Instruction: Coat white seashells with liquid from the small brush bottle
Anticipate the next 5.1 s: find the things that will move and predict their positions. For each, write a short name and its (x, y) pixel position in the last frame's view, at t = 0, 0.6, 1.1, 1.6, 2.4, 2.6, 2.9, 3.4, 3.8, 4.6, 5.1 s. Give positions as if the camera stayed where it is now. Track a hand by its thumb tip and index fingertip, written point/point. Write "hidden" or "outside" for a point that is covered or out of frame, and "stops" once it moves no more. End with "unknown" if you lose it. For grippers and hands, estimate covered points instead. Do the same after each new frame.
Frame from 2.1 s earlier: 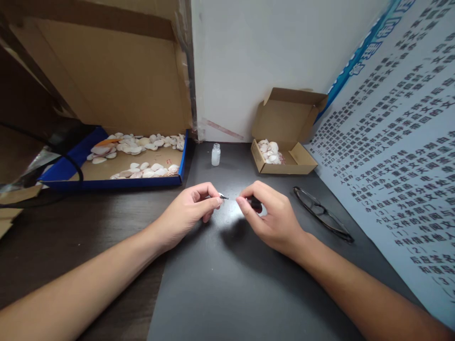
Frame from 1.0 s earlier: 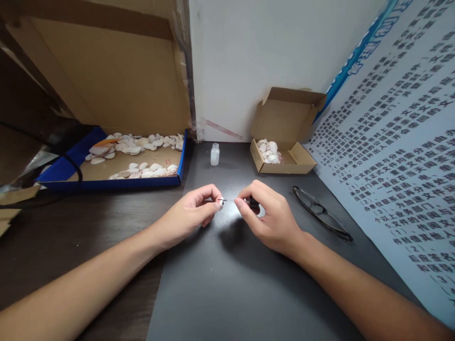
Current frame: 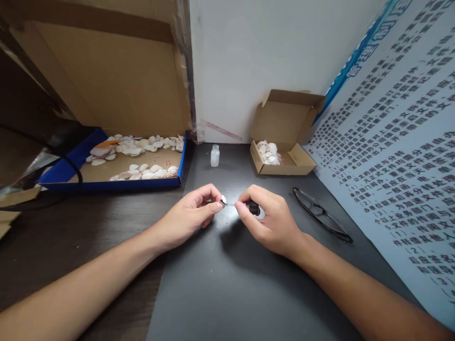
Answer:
left hand: (226, 204)/(221, 207) (221, 203)/(218, 207) (219, 202)/(215, 206) (219, 201)/(218, 205) (219, 198)/(213, 203) (219, 199)/(213, 202) (220, 198)/(213, 203) (221, 200)/(215, 205) (219, 200)/(215, 204) (223, 205)/(217, 206) (223, 205)/(217, 207)

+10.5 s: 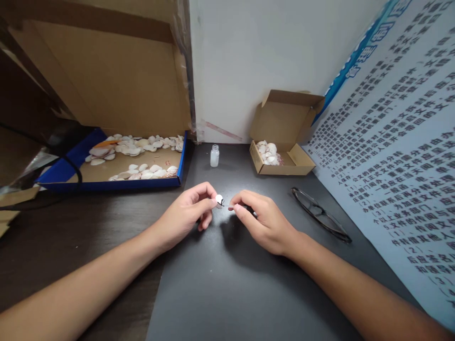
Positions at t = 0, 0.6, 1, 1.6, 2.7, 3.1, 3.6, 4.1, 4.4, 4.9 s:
right hand: (235, 207)/(233, 213) (237, 207)/(233, 215) (241, 204)/(235, 213) stops

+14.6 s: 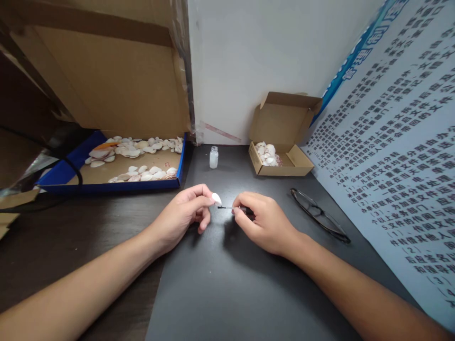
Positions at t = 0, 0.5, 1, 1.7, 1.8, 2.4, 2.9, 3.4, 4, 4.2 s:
black bottle cap with brush: (244, 209) (247, 206) (245, 207) (247, 204) (246, 204) (248, 206) (246, 206) (248, 202) (249, 201) (246, 205)
right hand: (237, 210)/(237, 217) (239, 208)/(239, 215) (238, 208)/(237, 214) (238, 205)/(239, 212) (238, 205)/(237, 211) (240, 208)/(241, 215) (240, 208)/(237, 212) (241, 204)/(237, 211) (242, 200)/(238, 209) (239, 203)/(234, 211)

